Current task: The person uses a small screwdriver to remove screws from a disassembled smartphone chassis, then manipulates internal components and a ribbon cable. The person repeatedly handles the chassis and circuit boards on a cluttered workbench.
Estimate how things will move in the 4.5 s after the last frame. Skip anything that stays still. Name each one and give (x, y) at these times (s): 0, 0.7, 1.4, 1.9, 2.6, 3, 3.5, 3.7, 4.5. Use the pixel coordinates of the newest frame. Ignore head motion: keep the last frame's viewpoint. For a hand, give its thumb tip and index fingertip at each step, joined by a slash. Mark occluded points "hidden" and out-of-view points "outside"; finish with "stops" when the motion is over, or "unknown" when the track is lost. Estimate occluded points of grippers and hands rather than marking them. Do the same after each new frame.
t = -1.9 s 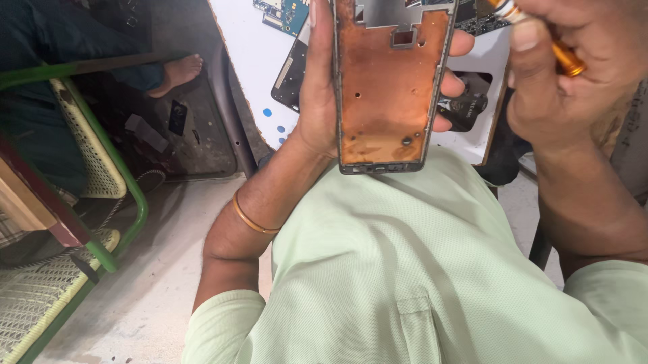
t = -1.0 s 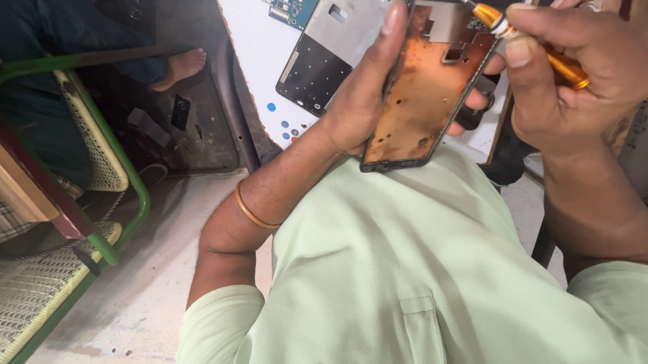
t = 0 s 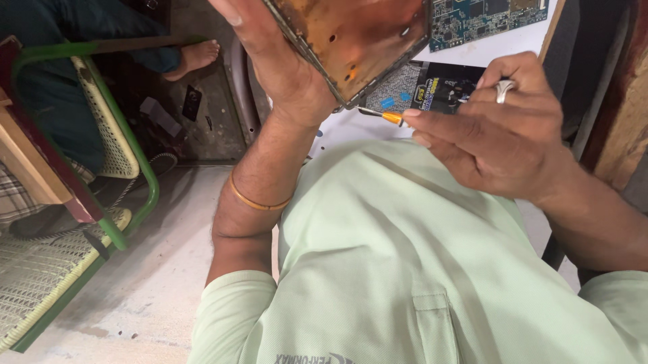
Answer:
copper-lined phone chassis: (354, 25) (223, 20) (263, 25) (300, 29) (296, 27) (291, 19) (396, 19) (417, 16) (454, 31)
small orange screwdriver: (410, 121) (528, 44) (524, 44) (581, 17) outside outside (475, 32) (493, 83) (496, 97)
left hand: (283, 9)/outside (194, 27)/(212, 3) unknown
right hand: (417, 136)/(410, 118) (512, 52)/(508, 20) (509, 56)/(515, 24) (569, 13)/outside outside outside (469, 67)/(465, 65) (489, 55)/(477, 76) (497, 64)/(476, 84)

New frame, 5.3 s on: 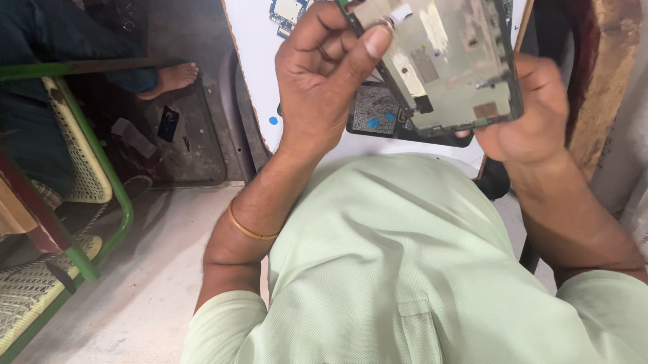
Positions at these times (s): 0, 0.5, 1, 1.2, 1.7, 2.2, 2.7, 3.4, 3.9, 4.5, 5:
copper-lined phone chassis: (440, 40) (424, 50) (514, 23) (516, 11) (507, 24) (505, 20) (500, 27) (396, 53) (399, 56) (394, 58) (413, 60)
small orange screwdriver: (483, 102) (495, 91) hidden hidden hidden hidden hidden hidden (457, 94) (451, 95) (463, 84)
silver and black phone frame: (373, 29) (373, 29) (373, 29) (345, 45) (362, 46) (264, 32) (290, 33) (292, 43) stops
left hand: (378, 41)/(367, 45) (374, 35)/(360, 23) (345, 137)/(312, 72) (350, 121)/(319, 63) (356, 106)/(323, 60) (307, 79)/(249, 36) (327, 93)/(288, 49) (362, 78)/(342, 24) (357, 79)/(342, 19) (347, 76)/(335, 22) (357, 84)/(348, 32)
right hand: (502, 85)/(473, 92) (466, 84)/(458, 90) (557, 34)/(532, 57) (557, 32)/(530, 50) (560, 29)/(529, 50) (554, 29)/(526, 47) (551, 27)/(524, 54) (447, 105)/(423, 101) (444, 103)/(434, 97) (441, 105)/(427, 99) (452, 96)/(436, 81)

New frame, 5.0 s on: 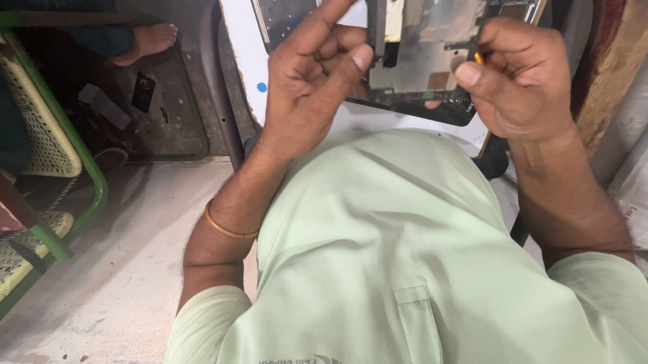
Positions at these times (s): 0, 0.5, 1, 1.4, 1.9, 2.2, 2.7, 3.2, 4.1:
copper-lined phone chassis: (425, 28) (436, 31) (424, 24) (414, 17) (424, 23) (421, 18) (418, 12) (413, 8) (427, 55)
small orange screwdriver: (479, 59) (484, 57) (483, 68) (486, 64) (500, 60) (499, 66) (494, 64) (498, 74) (491, 87)
left hand: (361, 54)/outside (374, 71)/(368, 5) (374, 62)/(361, 3) (369, 55)/(355, 3) (379, 62)/outside (399, 68)/(362, 7) (402, 73)/(369, 22) (393, 71)/(360, 25) (399, 71)/(380, 23)
right hand: (466, 73)/(448, 54) (466, 67)/(453, 47) (461, 83)/(448, 47) (458, 85)/(449, 43) (461, 72)/(455, 43) (451, 69)/(459, 56) (441, 66)/(463, 66) (442, 76)/(458, 78) (430, 74)/(455, 76)

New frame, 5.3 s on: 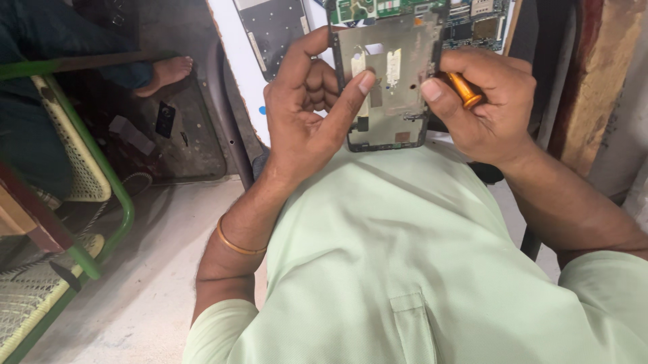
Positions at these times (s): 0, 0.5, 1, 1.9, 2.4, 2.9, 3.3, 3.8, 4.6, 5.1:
copper-lined phone chassis: (387, 63) (380, 64) (368, 55) (330, 78) (340, 84) (348, 86) (328, 85) (352, 94) (379, 89) (320, 57)
small orange screwdriver: (460, 87) (455, 83) (454, 78) (443, 69) (455, 47) (457, 43) (457, 41) (453, 47) (456, 55) (371, 146)
left hand: (363, 78)/(337, 35) (356, 74)/(334, 35) (345, 66)/(315, 16) (267, 52)/(362, 25) (277, 65)/(381, 45) (284, 54)/(392, 61) (259, 42)/(372, 34) (296, 54)/(400, 53) (336, 67)/(415, 79) (267, 47)/(346, 36)
right hand: (426, 84)/(426, 68) (430, 84)/(419, 64) (431, 87)/(420, 67) (443, 81)/(439, 45) (459, 62)/(456, 27) (466, 60)/(462, 35) (465, 58)/(461, 33) (461, 61)/(458, 35) (458, 73)/(459, 41) (384, 153)/(371, 136)

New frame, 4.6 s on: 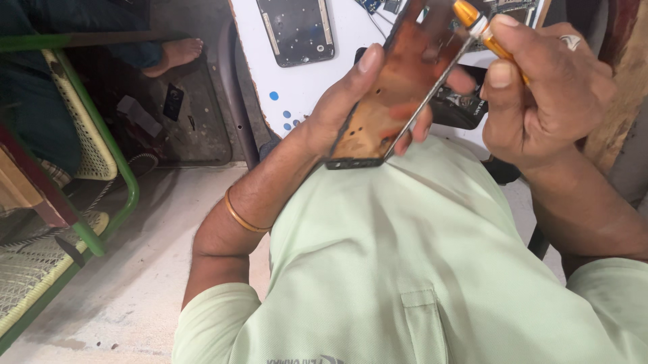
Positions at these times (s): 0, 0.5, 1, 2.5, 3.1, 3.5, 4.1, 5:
copper-lined phone chassis: (407, 76) (351, 35) (331, 35) (419, 52) (433, 58) (441, 69) (414, 38) (340, 24)
small orange screwdriver: (494, 43) (393, 136) (425, 88) (585, 27) (578, 22) (578, 22) (457, 79) (443, 71)
left hand: (366, 48)/(445, 68) (298, 19)/(379, 15) (254, 24)/(359, 11) (358, 17)/(455, 7) (376, 31)/(462, 35) (388, 22)/(475, 35) (372, 19)/(448, 23) (260, 1)/(364, 3)
right hand: (493, 63)/(499, 28) (405, 144)/(394, 125) (437, 92)/(427, 79) (565, 30)/(553, 9) (575, 38)/(547, 26) (572, 30)/(548, 20) (470, 98)/(469, 68) (465, 76)/(454, 64)

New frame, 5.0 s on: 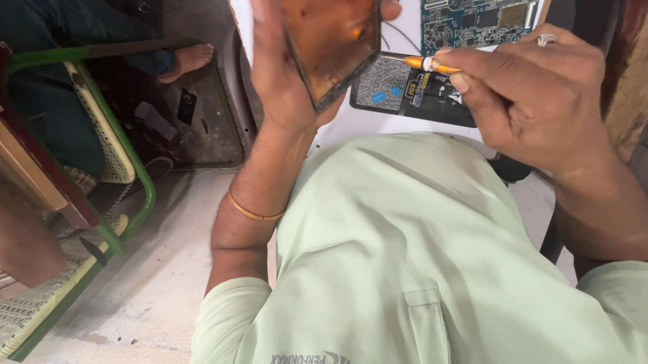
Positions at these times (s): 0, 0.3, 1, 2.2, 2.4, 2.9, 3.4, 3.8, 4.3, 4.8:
copper-lined phone chassis: (332, 25) (368, 27) (198, 14) (346, 22) (361, 24) (378, 26) outside outside outside outside
small orange screwdriver: (440, 67) (470, 25) hidden (561, 9) (530, 23) (599, 14) (601, 5) outside (591, 3) (625, 25)
left hand: (252, 7)/(356, 3) outside (240, 35)/outside outside outside (300, 8)/outside (287, 21)/outside (114, 114)/(117, 78) unknown
right hand: (464, 71)/(451, 59) (487, 46)/(479, 21) (601, 21)/(573, 31) (573, 15)/(574, 1) (547, 21)/(548, 12) (569, 12)/outside (556, 11)/(559, 11) outside outside (583, 19)/(578, 10)

